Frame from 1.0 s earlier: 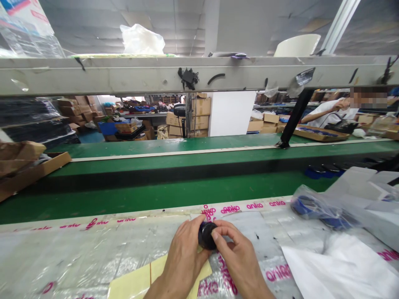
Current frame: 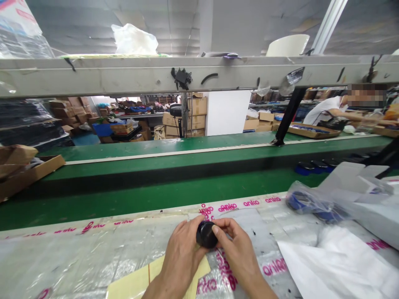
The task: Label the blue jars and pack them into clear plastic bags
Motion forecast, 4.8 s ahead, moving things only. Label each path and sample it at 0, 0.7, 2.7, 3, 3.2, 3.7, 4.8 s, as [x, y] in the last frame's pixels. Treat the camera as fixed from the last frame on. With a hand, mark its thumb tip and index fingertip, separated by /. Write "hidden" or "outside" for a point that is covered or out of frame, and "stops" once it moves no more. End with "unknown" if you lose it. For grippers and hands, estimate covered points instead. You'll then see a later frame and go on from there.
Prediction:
blue jar with black lid: [206, 234] [206, 233] [197, 223] stops
clear plastic bag: hidden hidden hidden hidden outside [257, 262] [218, 219]
left hand: [204, 244]/[206, 219] [201, 245]/[204, 217] outside/[311, 292] outside/[306, 295] outside/[320, 289] [270, 248]/[256, 249] [207, 226]/[207, 230]

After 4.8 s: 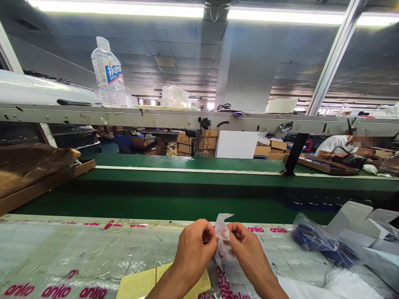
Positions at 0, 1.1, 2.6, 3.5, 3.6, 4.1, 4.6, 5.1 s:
blue jar with black lid: [203, 236] [203, 236] [207, 227] [197, 228] [196, 230] [193, 233] [189, 233] [171, 227]
clear plastic bag: [223, 233] [207, 223] [207, 224] [197, 224] [196, 226] [192, 230] [189, 232] [173, 227]
left hand: [213, 237]/[213, 240] [188, 235]/[193, 236] [195, 222]/[196, 227] [189, 228]/[189, 224] [190, 222]/[190, 228] [176, 214]/[176, 214] [196, 249]/[198, 222] [177, 232]/[178, 220]
right hand: [223, 229]/[222, 234] [216, 236]/[211, 237] [220, 224]/[216, 227] [199, 234]/[200, 217] [197, 236]/[197, 221] [191, 241]/[193, 223] [197, 232]/[193, 233] [237, 195]/[238, 194]

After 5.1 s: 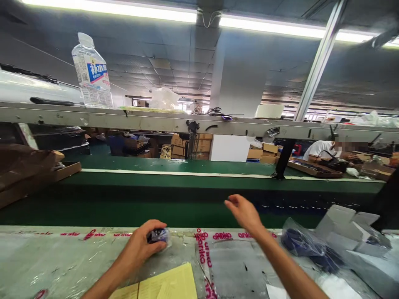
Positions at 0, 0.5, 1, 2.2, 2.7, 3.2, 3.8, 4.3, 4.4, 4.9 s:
blue jar with black lid: [158, 237] [42, 264] [46, 272] hidden [43, 269] stops
clear plastic bag: [160, 237] [44, 263] [48, 270] hidden [46, 268] stops
blue jar with black lid: hidden hidden [196, 245] [195, 247] [196, 250] [195, 254] stops
left hand: [164, 242]/[166, 229] [58, 258]/[52, 252] [58, 246]/[59, 237] [195, 257]/[195, 229] [195, 259]/[193, 226] [168, 272]/[171, 255] outside/[167, 297] [164, 294]/[166, 296] [164, 293]/[165, 295] [189, 275]/[187, 238]
right hand: [228, 201]/[229, 199] [256, 202]/[258, 203] [198, 253]/[195, 226] outside/[266, 293] unknown

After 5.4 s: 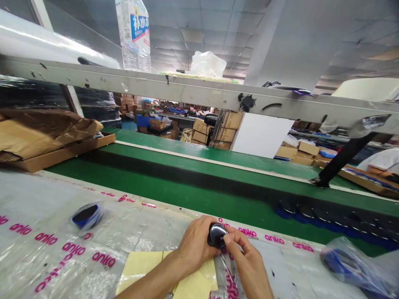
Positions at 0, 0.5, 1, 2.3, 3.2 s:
right hand: [226, 235]/[224, 243] [224, 234]/[222, 245] [224, 234]/[222, 244] [224, 235]/[221, 241] [221, 231]/[222, 230]

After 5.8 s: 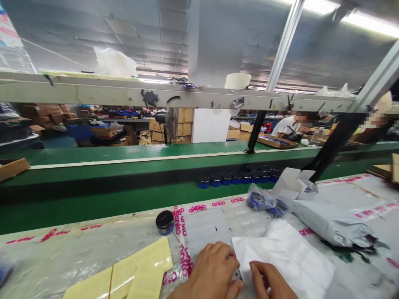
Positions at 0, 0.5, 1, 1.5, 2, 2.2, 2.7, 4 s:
clear plastic bag: hidden [260, 255] [273, 261] [274, 251] [217, 246] [203, 225] [172, 207] [168, 219]
left hand: [240, 293]/[240, 270] [233, 276]/[237, 266] [256, 285]/[247, 266] [254, 253]/[255, 237] [216, 226]/[213, 232] [194, 216]/[193, 224] [164, 211]/[163, 202] [148, 235]/[155, 236]

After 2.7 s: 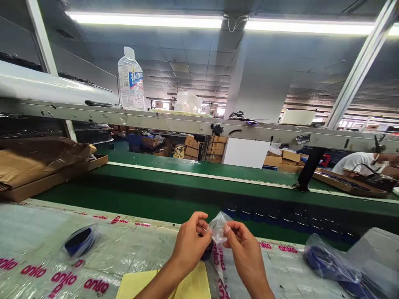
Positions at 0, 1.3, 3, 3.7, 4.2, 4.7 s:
blue jar with black lid: [207, 248] [205, 244] [196, 249] [121, 232] [105, 231] [105, 231]
clear plastic bag: [219, 228] [208, 239] [197, 247] [124, 231] [106, 228] [106, 228]
blue jar with black lid: [238, 208] [238, 208] [238, 208] [238, 208] [238, 208] [200, 225]
left hand: [211, 229]/[208, 219] [187, 248]/[194, 251] [202, 278]/[197, 229] [122, 240]/[133, 224] [152, 225]/[151, 212] [175, 249]/[181, 223]
right hand: [225, 224]/[224, 226] [221, 256]/[212, 256] [202, 252]/[203, 258] unknown

